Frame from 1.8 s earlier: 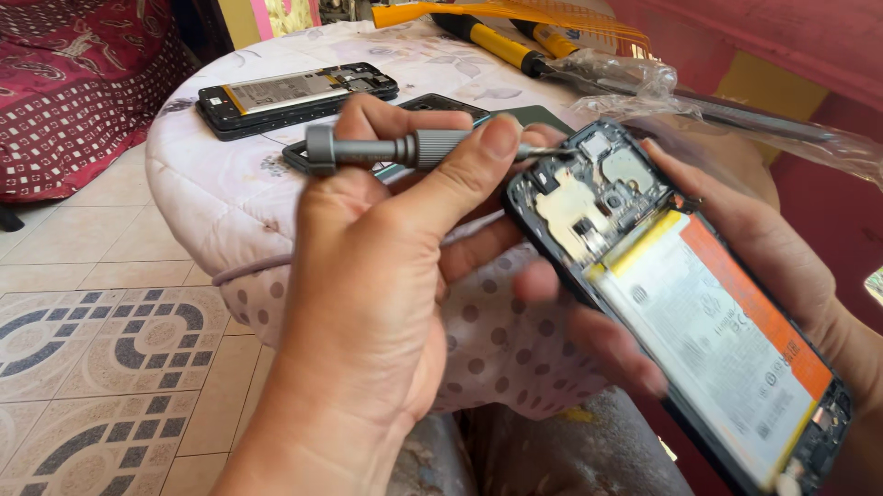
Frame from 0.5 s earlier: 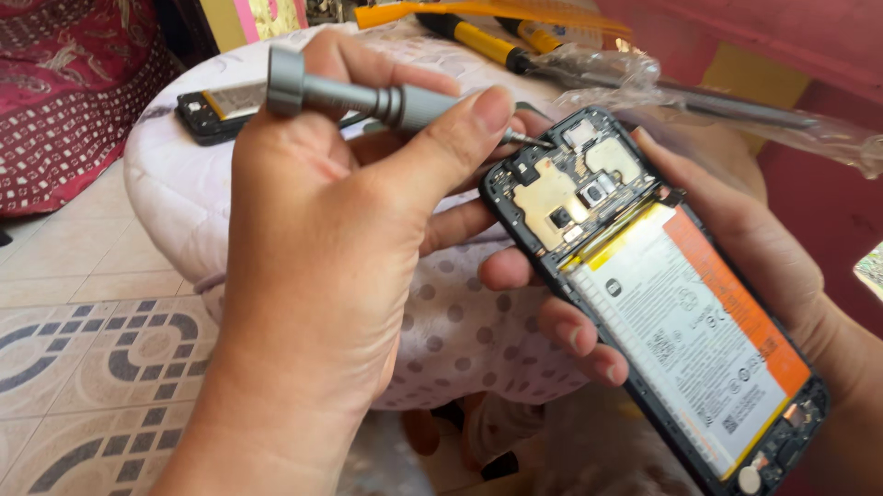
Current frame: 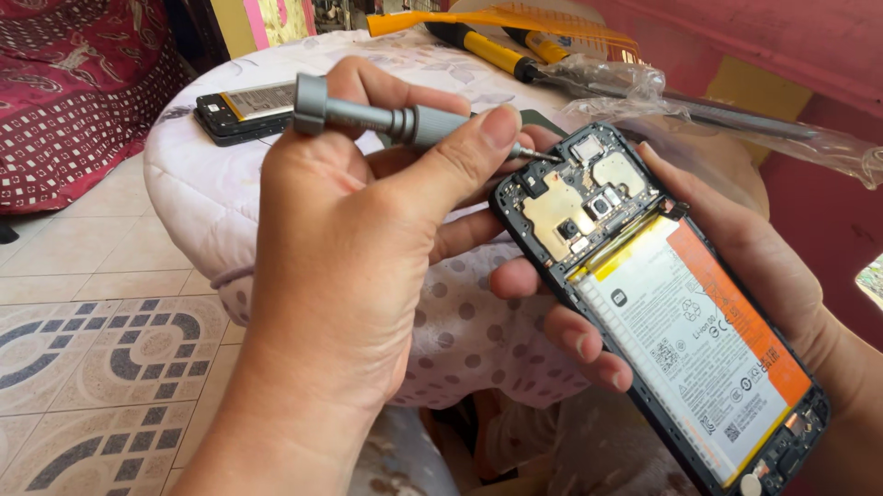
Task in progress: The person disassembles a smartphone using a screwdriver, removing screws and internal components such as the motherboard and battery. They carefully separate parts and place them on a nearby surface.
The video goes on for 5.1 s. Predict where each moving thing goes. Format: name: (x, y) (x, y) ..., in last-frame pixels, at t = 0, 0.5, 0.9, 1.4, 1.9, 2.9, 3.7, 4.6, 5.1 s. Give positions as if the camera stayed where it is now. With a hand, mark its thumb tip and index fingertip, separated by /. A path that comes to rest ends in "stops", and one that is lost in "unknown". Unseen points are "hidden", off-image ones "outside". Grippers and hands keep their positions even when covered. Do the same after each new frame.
gray precision screwdriver: (421, 127) (442, 137) (418, 107) (417, 129) (396, 121) (432, 165) (435, 165) (421, 142) (420, 136)
left hand: (491, 112)/(453, 111) (516, 123)/(469, 127) (476, 97)/(489, 105) (468, 113)/(491, 143) (460, 103)/(467, 110) (499, 156)/(461, 160) (499, 145)/(459, 138) (458, 118)/(490, 142) (460, 116)/(492, 137)
right hand: (636, 151)/(520, 225) (644, 156)/(519, 238) (626, 158)/(523, 265) (633, 160)/(503, 183) (640, 160)/(529, 223) (648, 146)/(525, 177) (657, 143)/(528, 184) (642, 154)/(533, 263) (640, 140)/(521, 241)

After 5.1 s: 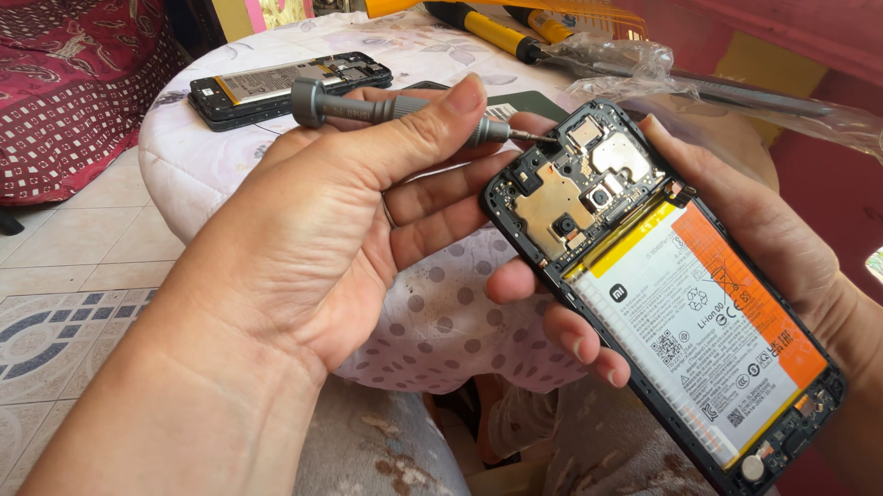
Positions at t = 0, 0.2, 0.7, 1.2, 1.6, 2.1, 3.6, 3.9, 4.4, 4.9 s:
gray precision screwdriver: (418, 116) (410, 104) (425, 88) (483, 147) (420, 81) (425, 87) (437, 89) (336, 38) (367, 132) (281, 107)
opened smartphone with white and orange battery: (662, 289) (648, 283) (617, 300) (660, 410) (611, 312) (594, 300) (630, 319) (631, 308) (614, 202) (508, 166)
left hand: (461, 93)/(495, 116) (449, 80)/(469, 86) (477, 77)/(474, 90) (547, 161)/(546, 167) (484, 67)/(482, 80) (475, 80)/(472, 90) (493, 94)/(490, 97) (385, 10)/(404, 16) (372, 75)/(410, 117) (210, 29)/(312, 92)
right hand: (653, 118)/(527, 227) (663, 126)/(530, 198) (615, 127)/(562, 107) (680, 242)/(636, 198) (610, 148)/(561, 131) (586, 135)/(540, 140) (515, 299)/(564, 163) (518, 299)/(569, 133) (541, 253)/(490, 78) (498, 235)/(387, 79)

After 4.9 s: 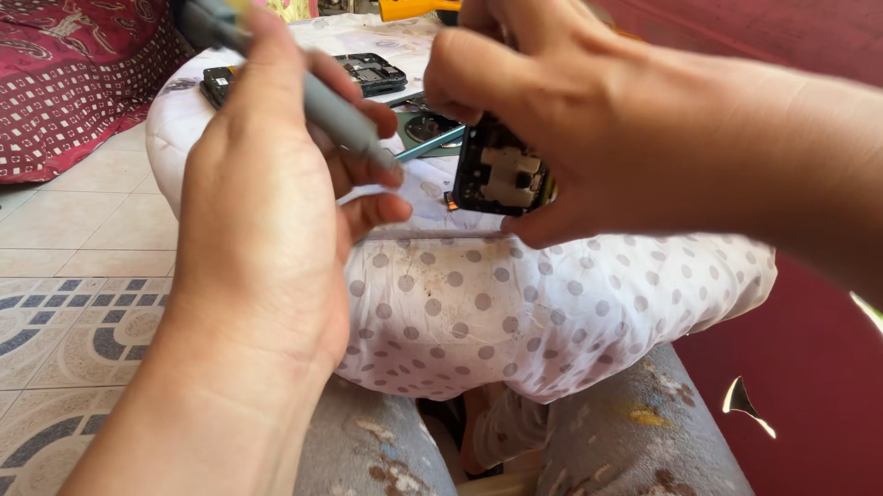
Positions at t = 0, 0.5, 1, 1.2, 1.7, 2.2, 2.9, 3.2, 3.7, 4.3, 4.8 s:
gray precision screwdriver: (315, 99) (330, 124) (345, 156) (440, 260) (493, 279) (528, 281) (570, 303) (598, 265) (539, 395) (552, 392) (530, 245)
opened smartphone with white and orange battery: (531, 172) (623, 216) (567, 200) (608, 227) (621, 223) (633, 220) (643, 223) (647, 227) (613, 219) (629, 223) (627, 224)
left hand: (255, 17)/(346, 87) (385, 109)/(403, 137) (355, 116)/(400, 139) (495, 237)/(464, 227) (554, 282)/(516, 263) (581, 276)/(535, 254) (600, 293)/(591, 254) (616, 261)/(612, 213) (584, 334)/(598, 300) (576, 340)/(600, 305) (571, 268)/(525, 247)
right hand: (514, 240)/(422, 79) (468, 252)/(453, 226) (515, 257)/(535, 161) (545, 303)/(520, 195) (581, 293)/(575, 192) (600, 292)/(580, 193) (590, 294)/(581, 180) (592, 299)/(587, 233) (582, 286)/(577, 189) (598, 281)/(569, 186) (577, 304)/(567, 206)

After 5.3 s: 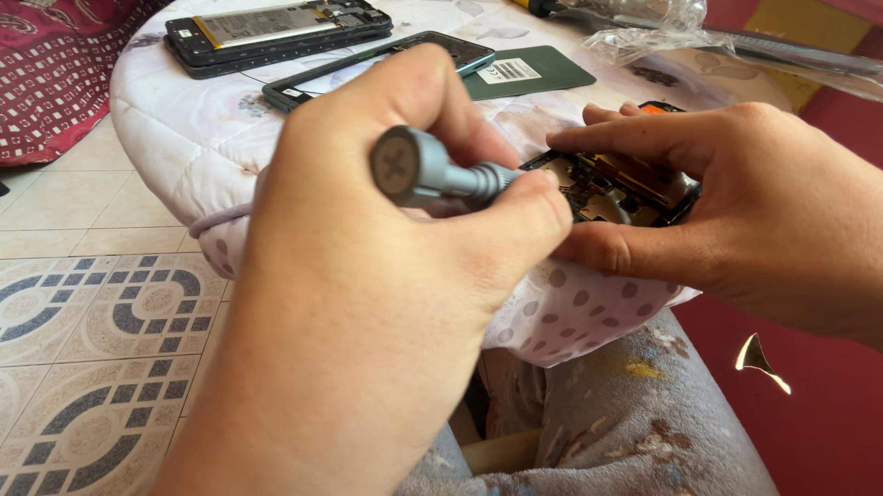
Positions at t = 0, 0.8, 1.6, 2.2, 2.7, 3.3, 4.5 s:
gray precision screwdriver: (476, 183) (540, 355) (534, 299) (538, 310) (538, 308) (551, 299) (511, 262)
opened smartphone with white and orange battery: (632, 168) (621, 165) (619, 164) (612, 164) (613, 168) (623, 184) (669, 168)
left hand: (555, 187)/(501, 189) (585, 282)/(599, 220) (557, 291)/(567, 296) (576, 291)/(579, 322) (572, 315)/(582, 336) (569, 333)/(573, 312) (572, 244)/(532, 244)
right hand: (567, 252)/(563, 149) (576, 239)/(559, 141) (608, 185)/(569, 140) (556, 198)/(594, 157) (563, 206)/(598, 152) (536, 214)/(603, 105) (654, 239)/(676, 116)

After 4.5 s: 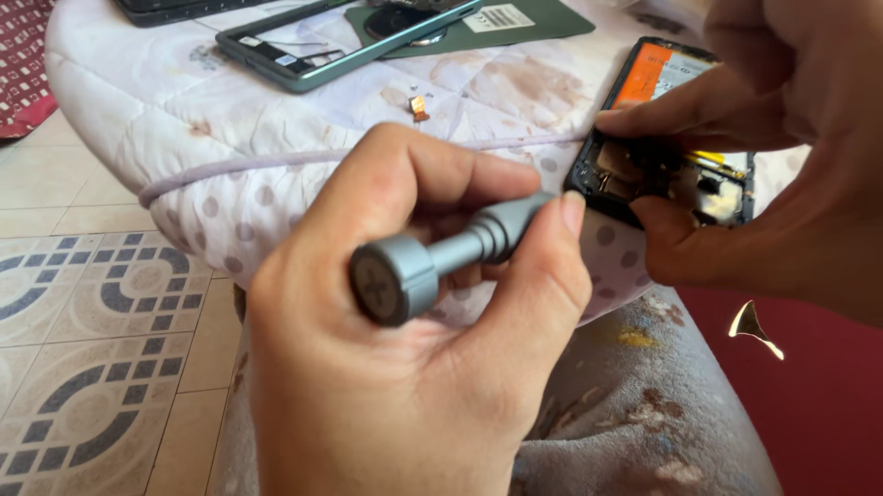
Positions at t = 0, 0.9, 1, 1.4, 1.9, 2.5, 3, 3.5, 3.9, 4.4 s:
gray precision screwdriver: (490, 234) (604, 301) (547, 199) (562, 416) (595, 184) (609, 393) (579, 322) (579, 265) (599, 350) (588, 316)
opened smartphone with white and orange battery: (673, 131) (687, 134) (679, 141) (676, 138) (672, 135) (668, 140) (668, 136) (676, 138) (664, 149) (656, 158)
left hand: (562, 212)/(515, 212) (622, 228)/(570, 213) (614, 207)/(568, 193) (612, 312)/(634, 255) (566, 257)/(550, 245) (616, 286)/(642, 239) (616, 275)/(610, 326) (630, 263)/(602, 227) (640, 283)/(607, 245) (631, 288)/(588, 241)
right hand: (652, 212)/(684, 68) (620, 216)/(716, 115) (615, 215)/(724, 128) (617, 209)/(703, 114) (606, 225)/(700, 124) (588, 193)/(693, 97) (644, 208)/(711, 76) (622, 207)/(704, 31) (628, 229)/(742, 80) (630, 233)/(675, 110)

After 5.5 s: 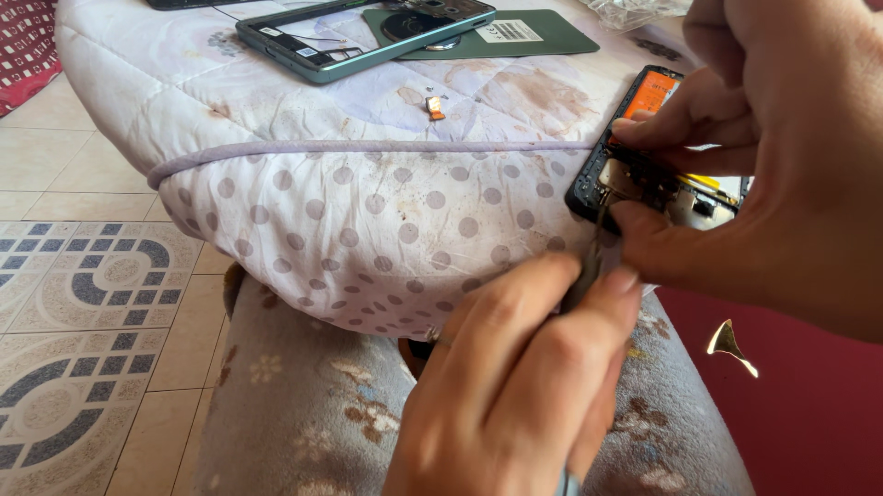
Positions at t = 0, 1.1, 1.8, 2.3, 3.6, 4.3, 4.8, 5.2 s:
gray precision screwdriver: (579, 303) (599, 351) (635, 373) (631, 389) (596, 221) (607, 224) (624, 258) (613, 273)
opened smartphone with white and orange battery: (673, 152) (672, 141) (671, 139) (666, 139) (643, 146) (653, 137) stops
left hand: (621, 336)/(627, 288) (639, 326)/(619, 264) (657, 371)/(650, 297) (644, 373)/(638, 321) (646, 235)/(595, 198) (670, 218)/(611, 200) (690, 230)/(643, 187) (677, 261)/(616, 236)
right hand: (624, 217)/(675, 87) (672, 282)/(712, 82) (664, 287)/(722, 72) (652, 293)/(714, 73) (622, 255)/(622, 109) (622, 253)/(620, 107) (619, 253)/(619, 107) (614, 262)/(612, 116)

